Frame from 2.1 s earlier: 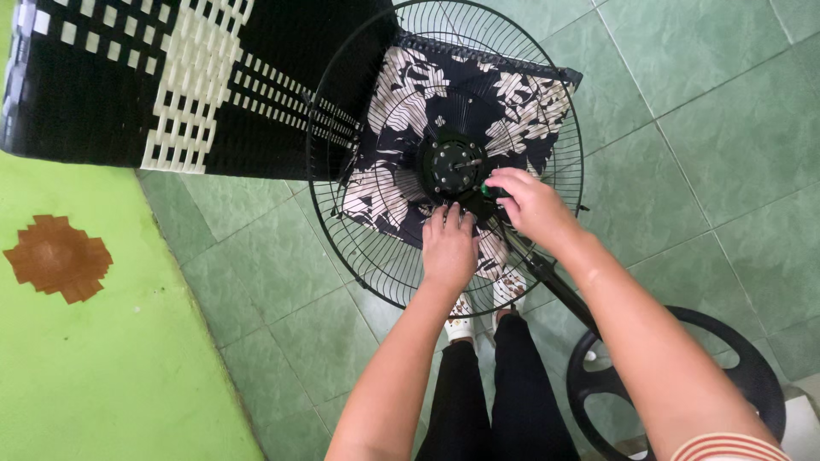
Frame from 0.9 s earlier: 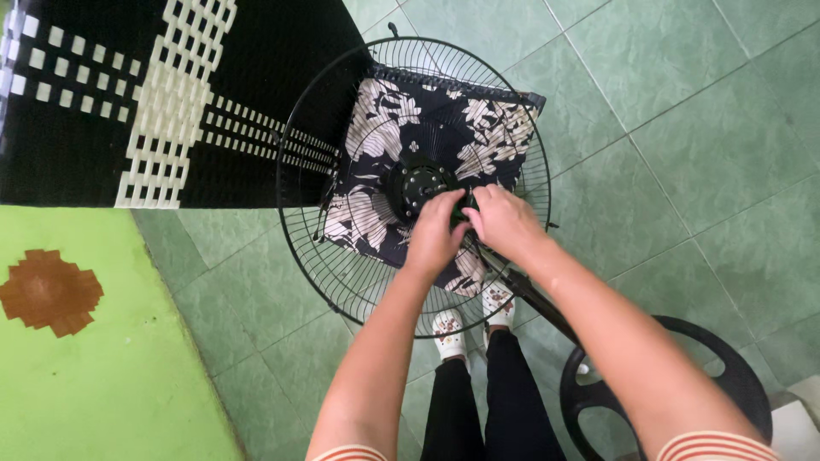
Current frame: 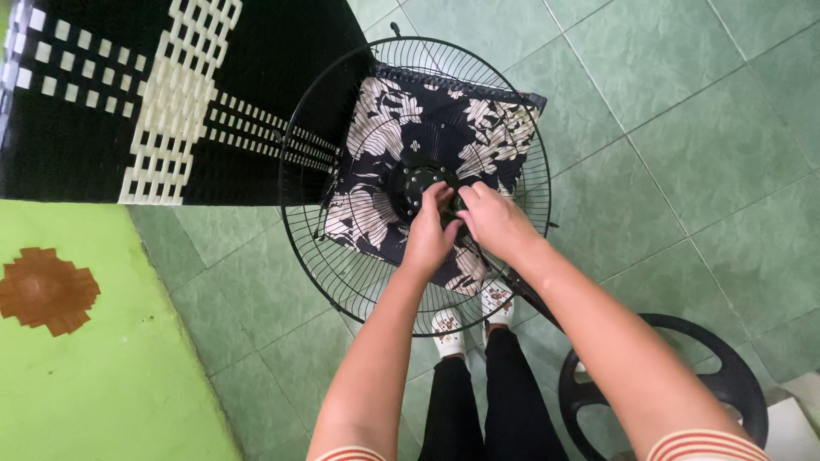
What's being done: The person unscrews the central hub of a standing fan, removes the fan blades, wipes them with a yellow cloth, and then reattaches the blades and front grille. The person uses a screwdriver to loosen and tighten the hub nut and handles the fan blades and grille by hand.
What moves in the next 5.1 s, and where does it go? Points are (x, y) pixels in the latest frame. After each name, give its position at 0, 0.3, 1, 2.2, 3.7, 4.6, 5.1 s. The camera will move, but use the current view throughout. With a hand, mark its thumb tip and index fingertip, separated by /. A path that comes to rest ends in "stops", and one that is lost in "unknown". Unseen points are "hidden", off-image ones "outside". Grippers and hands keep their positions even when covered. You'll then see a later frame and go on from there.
left hand: (460, 222)/(442, 183) (453, 206)/(445, 180) (451, 219)/(436, 191) (452, 220)/(446, 192) (451, 226)/(444, 195) (450, 228)/(443, 195) (442, 224)/(439, 195)
right hand: (461, 214)/(463, 199) (442, 201)/(463, 192) (456, 215)/(455, 194) (447, 205)/(471, 211) (450, 213)/(466, 204) (450, 218)/(460, 205) (439, 207)/(465, 211)

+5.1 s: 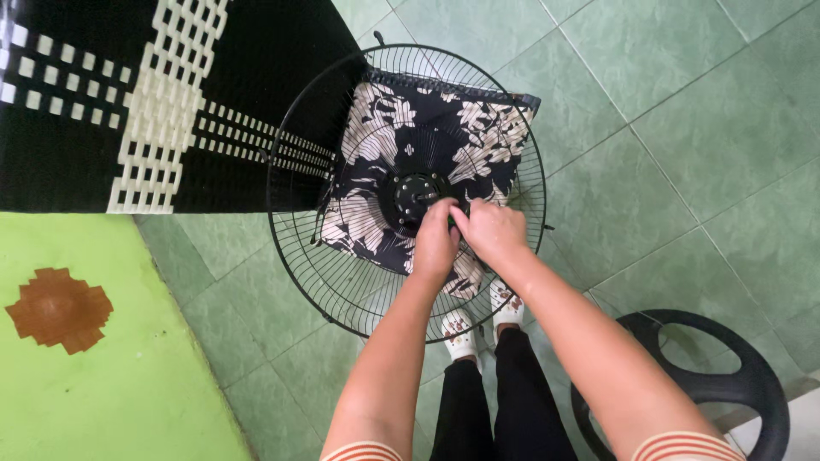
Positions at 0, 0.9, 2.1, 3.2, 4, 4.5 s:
stubby green and black screwdriver: (459, 213) (459, 205) (462, 211) (484, 196) (475, 192) (465, 190)
left hand: (454, 229)/(453, 200) (455, 233)/(441, 205) (461, 263)/(456, 234) (424, 220)/(421, 209) (425, 210)/(423, 198) (427, 209)/(424, 197)
right hand: (452, 212)/(478, 218) (457, 205)/(483, 212) (463, 223)/(473, 208) (481, 203)/(493, 186) (477, 203)/(481, 181) (474, 200)/(467, 179)

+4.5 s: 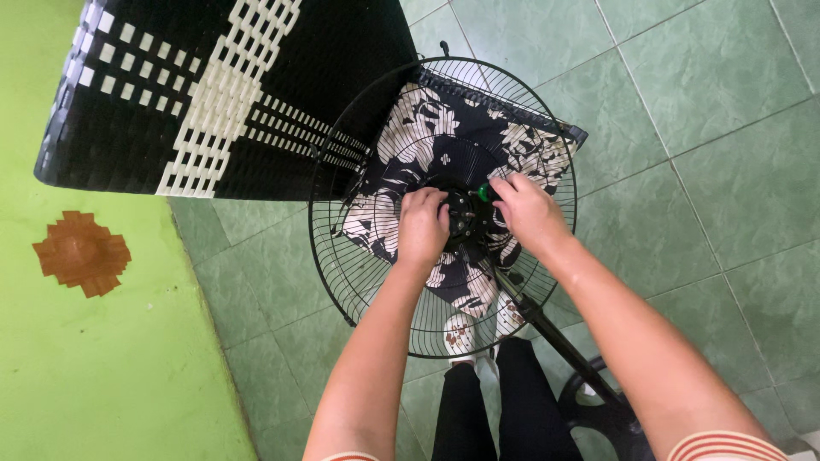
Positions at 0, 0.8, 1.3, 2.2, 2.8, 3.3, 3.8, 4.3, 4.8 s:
stubby green and black screwdriver: (488, 193) (475, 205) (467, 202) (462, 199) stops
left hand: (446, 207)/(444, 195) (449, 207)/(450, 194) (453, 208)/(452, 194) (456, 209)/(462, 188) (454, 212)/(452, 172) (461, 208)/(468, 188) (453, 207)/(462, 159) (458, 216)/(466, 194) (459, 211)/(460, 183)
right hand: (495, 205)/(492, 182) (490, 215)/(475, 197) (462, 194)/(492, 200) (460, 204)/(476, 197) (478, 207)/(466, 194) (460, 191)/(478, 204) (470, 208)/(469, 193) (457, 196)/(477, 207) (460, 205)/(473, 194)

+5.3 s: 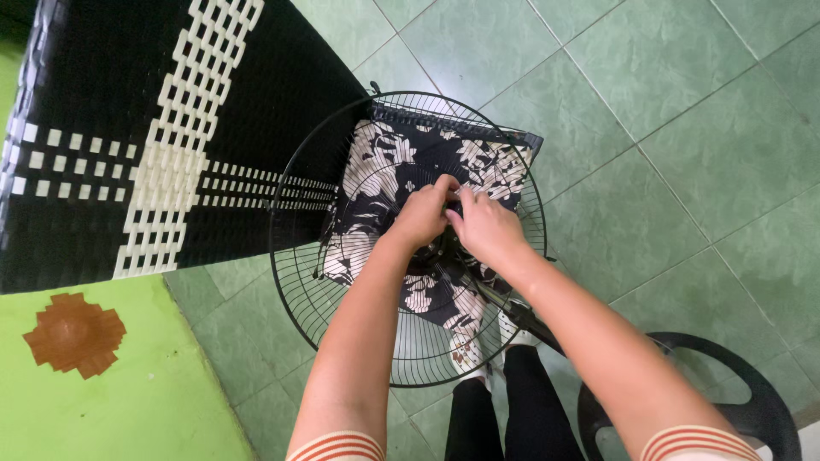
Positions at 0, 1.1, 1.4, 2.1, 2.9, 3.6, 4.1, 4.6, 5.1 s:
stubby green and black screwdriver: (452, 205) (456, 201) (456, 206) (473, 203) (478, 230) (483, 289) outside outside outside
left hand: (448, 215)/(456, 185) (453, 213)/(451, 183) (443, 209)/(454, 156) (388, 241)/(391, 212) (339, 280)/(319, 262) (352, 267)/(320, 238) outside/(765, 426) outside outside
right hand: (452, 214)/(468, 197) (456, 209)/(467, 194) (459, 217)/(463, 203) (472, 190)/(499, 211) (490, 232)/(487, 234) (500, 285)/(491, 277) outside outside outside

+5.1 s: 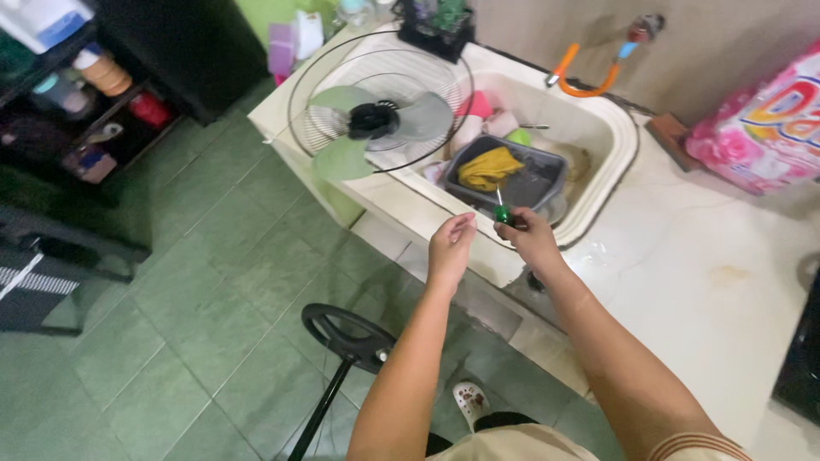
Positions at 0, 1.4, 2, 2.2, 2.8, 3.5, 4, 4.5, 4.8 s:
stubby green and black screwdriver: (507, 215) (584, 250) stops
translucent three-blade fan rotor with black hub: (372, 120) (372, 120) (372, 120) (372, 120) (372, 120) (346, 75) (342, 14) (372, 111) (417, 138)
left hand: (473, 224)/(473, 217) (504, 170)/(507, 168) (508, 100)/(511, 100) (498, 105)/(500, 105) (356, 186)/(346, 155) (327, 91)/(326, 81) (249, 43)/(247, 40) (292, 198)/(295, 194) (340, 230)/(342, 224)
right hand: (496, 226)/(501, 219) (566, 142)/(584, 120) (561, 56)/(603, 15) (554, 49)/(590, 23) (437, 112)/(438, 94) (426, 144)/(425, 134) (418, 141)/(417, 130) (463, 173)/(460, 165) (525, 219)/(524, 209)

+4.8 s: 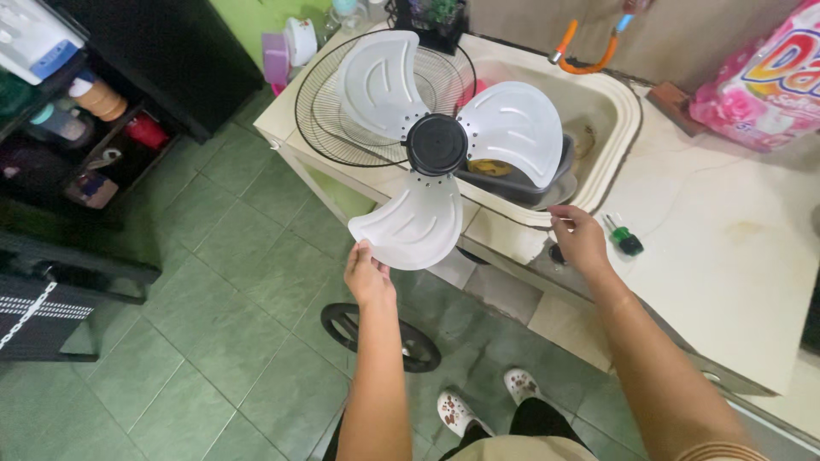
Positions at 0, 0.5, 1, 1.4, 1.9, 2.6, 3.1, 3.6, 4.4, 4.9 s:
translucent three-blade fan rotor with black hub: (437, 145) (472, 161) (405, 181) (371, 231) (250, 382) outside outside outside outside outside
round black hub nut: (557, 254) (552, 254) (539, 232) (499, 238) (370, 346) outside outside hidden hidden hidden
left hand: (363, 244)/(364, 237) (402, 268)/(399, 261) (373, 308)/(370, 298) (349, 361)/(346, 351) outside outside outside outside outside outside
right hand: (554, 221)/(552, 210) (558, 261)/(546, 241) (524, 231)/(521, 233) (498, 249)/(480, 245) (369, 353)/(361, 342) outside outside outside outside outside

